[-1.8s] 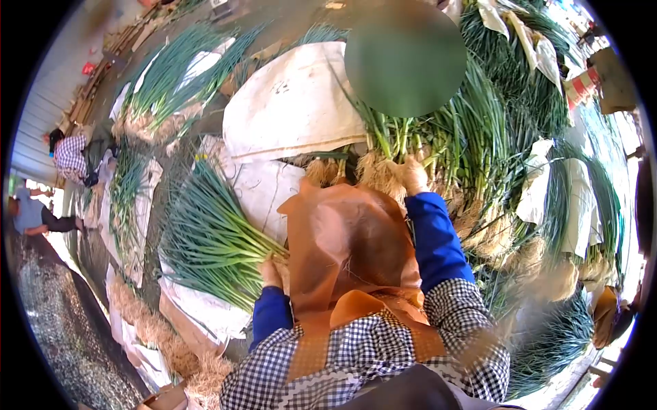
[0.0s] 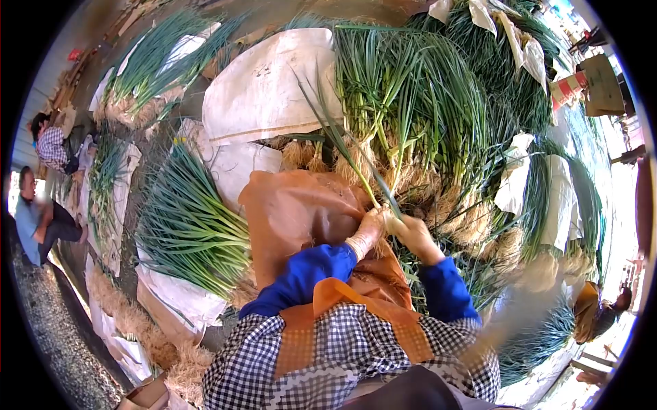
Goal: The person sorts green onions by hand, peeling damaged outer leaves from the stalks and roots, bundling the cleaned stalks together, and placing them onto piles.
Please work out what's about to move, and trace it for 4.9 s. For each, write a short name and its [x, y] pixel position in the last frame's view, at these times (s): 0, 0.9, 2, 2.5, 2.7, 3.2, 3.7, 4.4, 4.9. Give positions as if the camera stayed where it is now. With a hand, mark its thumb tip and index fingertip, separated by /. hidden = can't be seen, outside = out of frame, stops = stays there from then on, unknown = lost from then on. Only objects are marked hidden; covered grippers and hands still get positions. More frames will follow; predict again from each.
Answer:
bunch of green onions: [361, 176] [398, 202] [406, 178] [337, 164] [376, 197] [372, 188] [368, 182] stops
left hand: [385, 211]/[391, 210] [398, 219]/[404, 220] [375, 198]/[389, 201] [368, 191]/[370, 190] [401, 220]/[404, 219] [394, 221]/[394, 217] [390, 216]/[392, 213] stops
right hand: [398, 222]/[394, 221] [403, 213]/[394, 218] [426, 252]/[430, 254] [408, 179]/[405, 181] [411, 213]/[402, 208] [400, 215]/[405, 221] [391, 205]/[398, 209] [404, 195]/[398, 198] [427, 245]/[432, 255]

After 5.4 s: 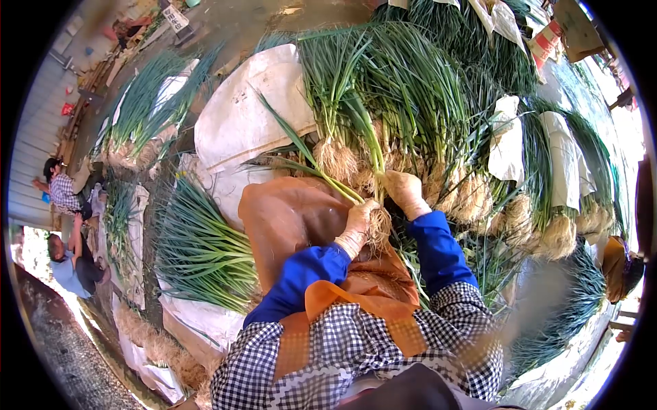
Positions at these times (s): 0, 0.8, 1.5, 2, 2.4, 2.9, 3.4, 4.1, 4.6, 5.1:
bunch of green onions: [351, 169] [362, 174] [376, 170] [379, 167] [370, 157] [364, 159] [387, 172] stops
left hand: [376, 202]/[379, 203] [385, 207]/[387, 209] [390, 203]/[395, 203] [403, 189]/[409, 193] [388, 186]/[399, 191] [391, 191]/[396, 188] [409, 216]/[409, 212] [400, 212]/[403, 210] stops
right hand: [380, 177]/[388, 180] [392, 200]/[396, 200] [409, 199]/[407, 205] [409, 252]/[412, 250] [434, 204]/[437, 205] [440, 177]/[434, 178] [413, 217]/[418, 225] [412, 221]/[414, 226] [415, 176]/[419, 173] [428, 256]/[437, 254]

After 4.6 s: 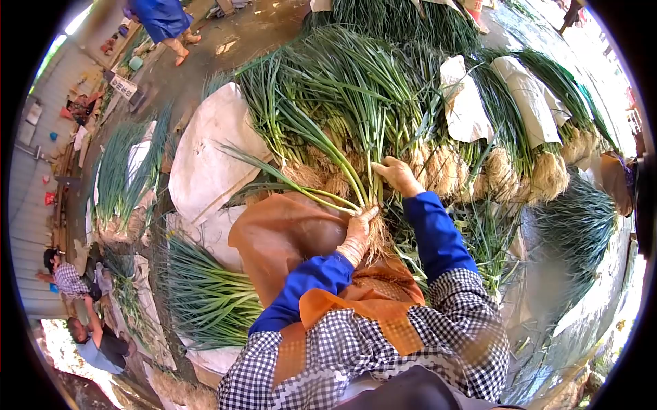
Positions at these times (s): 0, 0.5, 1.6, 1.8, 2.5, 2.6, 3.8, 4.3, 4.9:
bunch of green onions: [347, 172] [350, 175] [346, 176] [352, 175] [346, 171] [346, 173] [338, 179] [338, 183] [320, 178]
left hand: [374, 208]/[376, 202] [373, 207]/[376, 205] [369, 208]/[372, 206] [372, 207]/[375, 203] [360, 202]/[366, 206] [361, 201]/[366, 205] [356, 209]/[356, 211] [362, 214]/[362, 210] [363, 225]/[363, 223]
right hand: [375, 170]/[380, 166] [415, 242]/[425, 237] [383, 196]/[387, 197] [415, 253]/[415, 252] [408, 231]/[411, 238] [434, 226]/[433, 233] [435, 202]/[435, 193] [531, 164]/[525, 162] [357, 191]/[356, 193]

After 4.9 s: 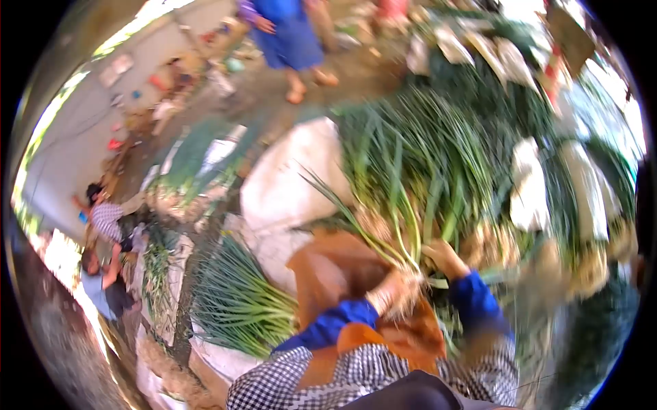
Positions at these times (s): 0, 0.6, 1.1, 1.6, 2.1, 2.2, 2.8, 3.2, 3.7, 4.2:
bunch of green onions: [395, 231] [417, 240] [416, 238] [417, 237] [408, 233] [407, 234] [390, 212] [393, 230] [396, 237] [393, 237]
left hand: [420, 282]/[420, 280] [426, 273]/[427, 270] [430, 279]/[430, 274] [428, 275]/[428, 271] [417, 271]/[423, 268] [424, 270]/[431, 269] [420, 251]/[428, 245] [427, 270]/[431, 264] [434, 278]/[433, 270] [430, 275]/[429, 266]
right hand: [424, 251]/[422, 252] [453, 302]/[443, 304] [461, 241]/[462, 243] [468, 299]/[464, 309] [431, 256]/[432, 258] [448, 236]/[451, 236] [469, 231]/[479, 230] [476, 251]/[475, 251] [458, 246]/[462, 240] [471, 251]/[474, 257]

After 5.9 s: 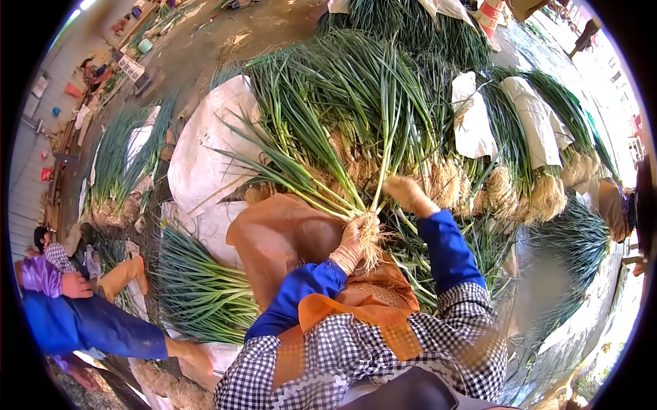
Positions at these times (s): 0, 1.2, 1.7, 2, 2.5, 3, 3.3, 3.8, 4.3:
bunch of green onions: [334, 184] [344, 184] [343, 187] [346, 182] [345, 182] [345, 179] [346, 182] [346, 181] [353, 180]
left hand: [367, 215]/[375, 214] [375, 211]/[379, 208] [371, 214]/[380, 214] [368, 213]/[375, 212] [366, 211]/[371, 207] [380, 214]/[379, 208] [381, 214]/[378, 208] [378, 214]/[378, 209] [376, 212]/[379, 208]
right hand: [392, 197]/[382, 185] [401, 194]/[402, 185] [403, 167]/[392, 172] [379, 210]/[372, 210] [407, 172]/[406, 174] [383, 174]/[382, 178] [384, 166]/[397, 167] [389, 186]/[396, 198] [405, 213]/[410, 197]

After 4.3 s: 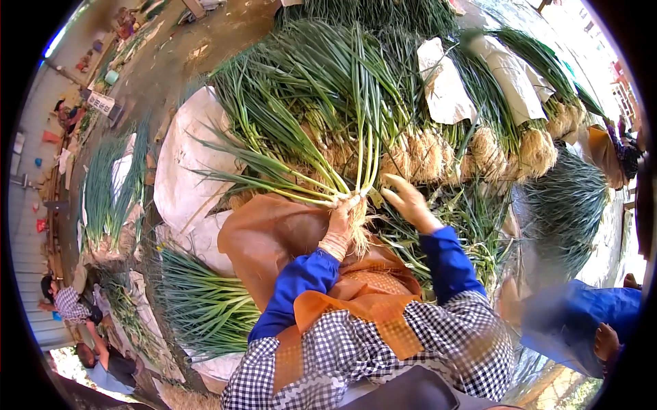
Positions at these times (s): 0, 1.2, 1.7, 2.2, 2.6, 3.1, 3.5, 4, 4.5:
bunch of green onions: [326, 169] [323, 165] [334, 166] [326, 163] [256, 133] [325, 176] stops
left hand: [356, 197]/[359, 193] [352, 188]/[347, 186] [362, 200]/[361, 195] [362, 196]/[364, 189] [278, 161]/[279, 138] [365, 205]/[367, 200] [366, 205]/[364, 197] [355, 202]/[362, 194] [355, 201]/[355, 193]
right hand: [386, 193]/[389, 175] [391, 182]/[391, 179] [390, 183]/[381, 185] [368, 165]/[369, 170] [414, 133]/[414, 137] [378, 198]/[369, 198] [378, 137]/[377, 138] [404, 188]/[406, 177] [384, 207]/[379, 199]

